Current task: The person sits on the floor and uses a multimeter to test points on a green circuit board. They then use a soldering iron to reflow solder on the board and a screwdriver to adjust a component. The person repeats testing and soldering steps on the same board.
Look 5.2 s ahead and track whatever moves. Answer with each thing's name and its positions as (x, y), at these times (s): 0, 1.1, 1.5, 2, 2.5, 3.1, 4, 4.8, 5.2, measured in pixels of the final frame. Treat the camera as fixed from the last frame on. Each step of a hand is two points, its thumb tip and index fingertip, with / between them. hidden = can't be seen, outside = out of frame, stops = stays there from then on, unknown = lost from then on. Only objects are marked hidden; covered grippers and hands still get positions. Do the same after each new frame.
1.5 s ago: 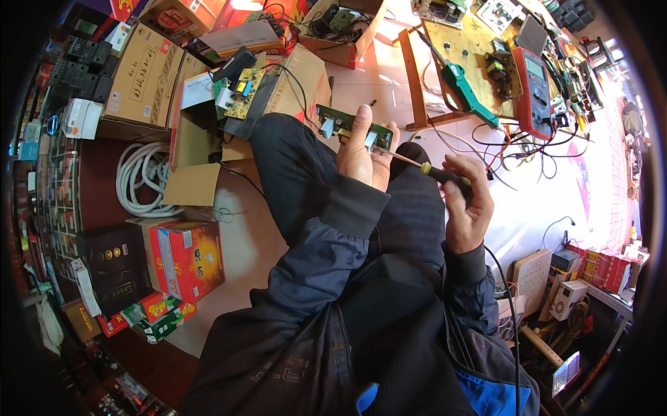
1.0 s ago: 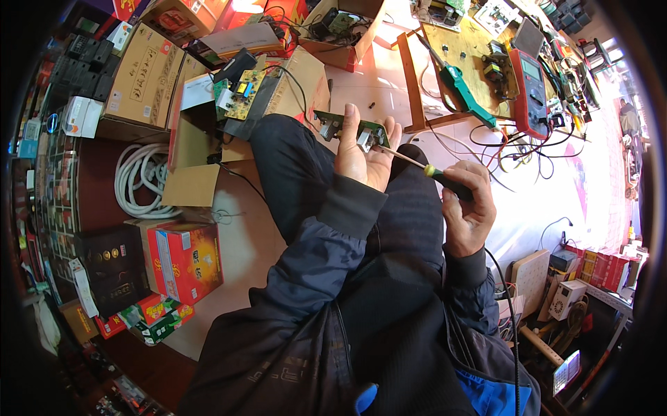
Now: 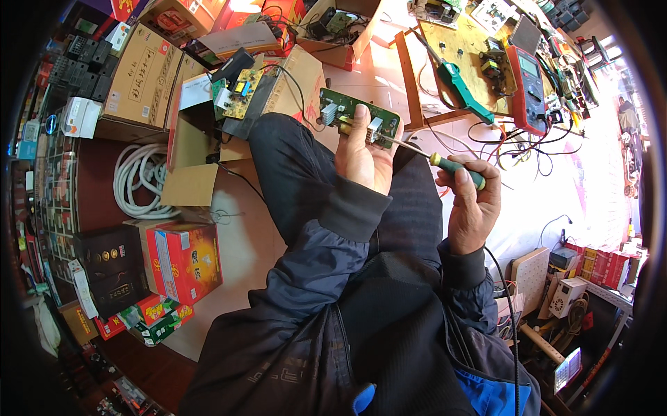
green circuit board: (359, 118) (355, 118) (356, 118) (353, 124) (349, 127) (352, 120) (370, 121) stops
green and yellow screwdriver: (436, 160) (428, 162) (428, 164) (453, 157) (514, 60) (537, 127) (416, 152) stops
left hand: (353, 109)/(363, 110) (353, 110)/(358, 111) (353, 112)/(360, 111) (347, 114)/(359, 116) (343, 116)/(354, 120) (347, 113)/(360, 116) (363, 115)/(379, 116) (372, 118)/(379, 118) (371, 118)/(379, 118)
right hand: (463, 172)/(469, 163) (454, 170)/(447, 156) (450, 178)/(446, 167) (477, 176)/(478, 161) (521, 69)/(524, 61) (568, 129)/(564, 127) (394, 148)/(413, 122) (400, 145)/(412, 128) (399, 150)/(411, 131)

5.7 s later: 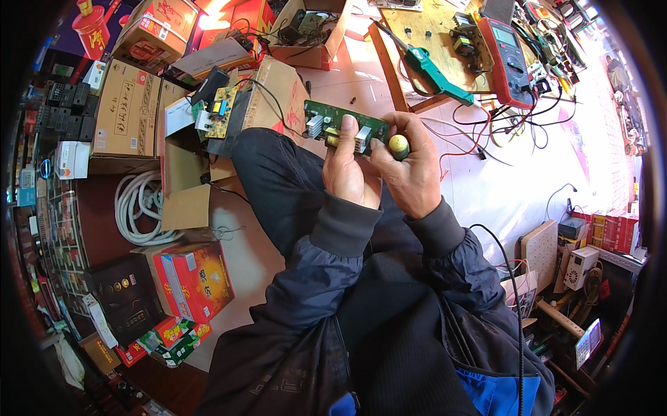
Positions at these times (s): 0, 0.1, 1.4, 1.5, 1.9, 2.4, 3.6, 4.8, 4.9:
green circuit board: (347, 127) (347, 127) (348, 125) (348, 125) (348, 126) (345, 126) (373, 123) (350, 134) (350, 135)
green and yellow screwdriver: (398, 146) (398, 145) (397, 142) (397, 143) (397, 145) (397, 150) (395, 172) (470, 165) (480, 166)
left hand: (339, 121)/(355, 120) (341, 121)/(354, 120) (346, 119)/(353, 118) (345, 120)/(354, 119) (342, 121)/(357, 121) (330, 116)/(356, 119) (361, 145)/(355, 128) (295, 150)/(308, 128) (294, 150)/(307, 128)
right hand: (376, 146)/(385, 125) (376, 148)/(385, 127) (374, 149)/(387, 127) (374, 150)/(387, 127) (376, 151)/(387, 128) (373, 153)/(380, 127) (374, 163)/(376, 133) (474, 151)/(464, 132) (510, 151)/(490, 128)

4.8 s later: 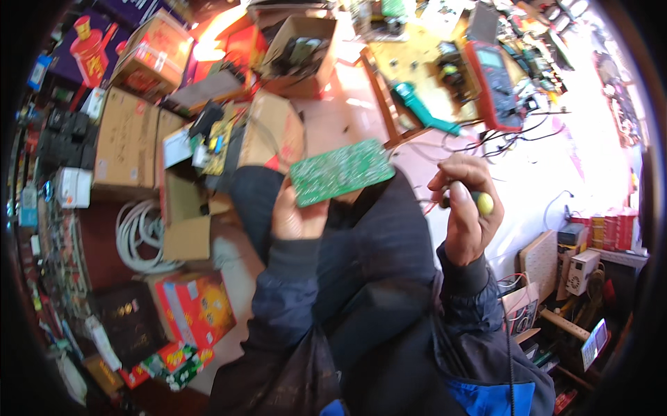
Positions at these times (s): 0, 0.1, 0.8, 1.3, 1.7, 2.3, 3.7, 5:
green and yellow screwdriver: (454, 201) (463, 203) (501, 66) (473, 65) hidden hidden hidden hidden
teal soldering iron: (413, 102) (413, 102) (413, 102) (413, 102) (413, 102) (407, 103) (409, 218) (404, 221)
left hand: (288, 191)/(300, 168) (288, 191)/(300, 168) (291, 190)/(295, 173) (294, 189)/(297, 174) (302, 188)/(306, 172) (300, 193)/(302, 177) (322, 186)/(310, 173) (328, 186)/(314, 178)
right hand: (458, 188)/(448, 169) (493, 186)/(473, 163) (495, 70)/(495, 52) (470, 66)/(471, 57) (497, 99)/(500, 88) (419, 132)/(420, 97) (421, 239)/(418, 219) (419, 238)/(410, 230)

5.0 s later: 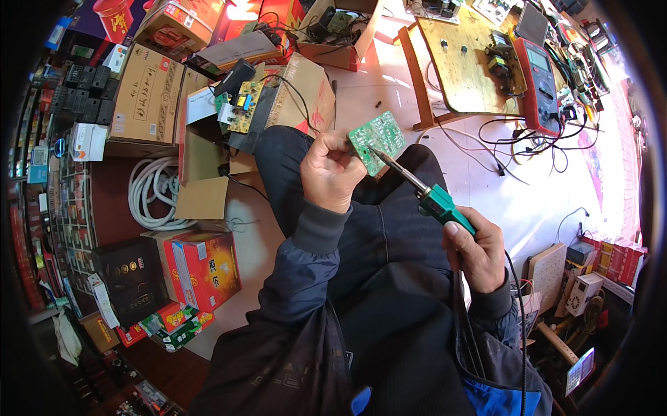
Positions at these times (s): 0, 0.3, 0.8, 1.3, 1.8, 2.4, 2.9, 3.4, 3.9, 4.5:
green circuit board: (376, 141) (376, 142) (372, 139) (371, 138) (372, 137) (372, 138) (371, 138) (373, 138) (373, 138) (394, 146)
teal soldering iron: (439, 204) (438, 204) (434, 202) (433, 200) (432, 200) (433, 201) (431, 201) (430, 201) (433, 203) (451, 150)
left hand: (364, 157)/(350, 147) (363, 157)/(349, 146) (363, 156)/(348, 144) (359, 153)/(346, 140) (360, 154)/(345, 140) (360, 153)/(345, 141) (359, 154)/(346, 141) (361, 154)/(346, 143) (359, 151)/(345, 141) (375, 157)/(365, 145)
right hand: (451, 225)/(441, 214) (449, 225)/(441, 214) (447, 223)/(438, 213) (444, 221)/(434, 212) (444, 221)/(435, 212) (445, 223)/(436, 214) (444, 223)/(434, 214) (442, 222)/(434, 214) (445, 225)/(435, 215) (417, 194)/(447, 155)

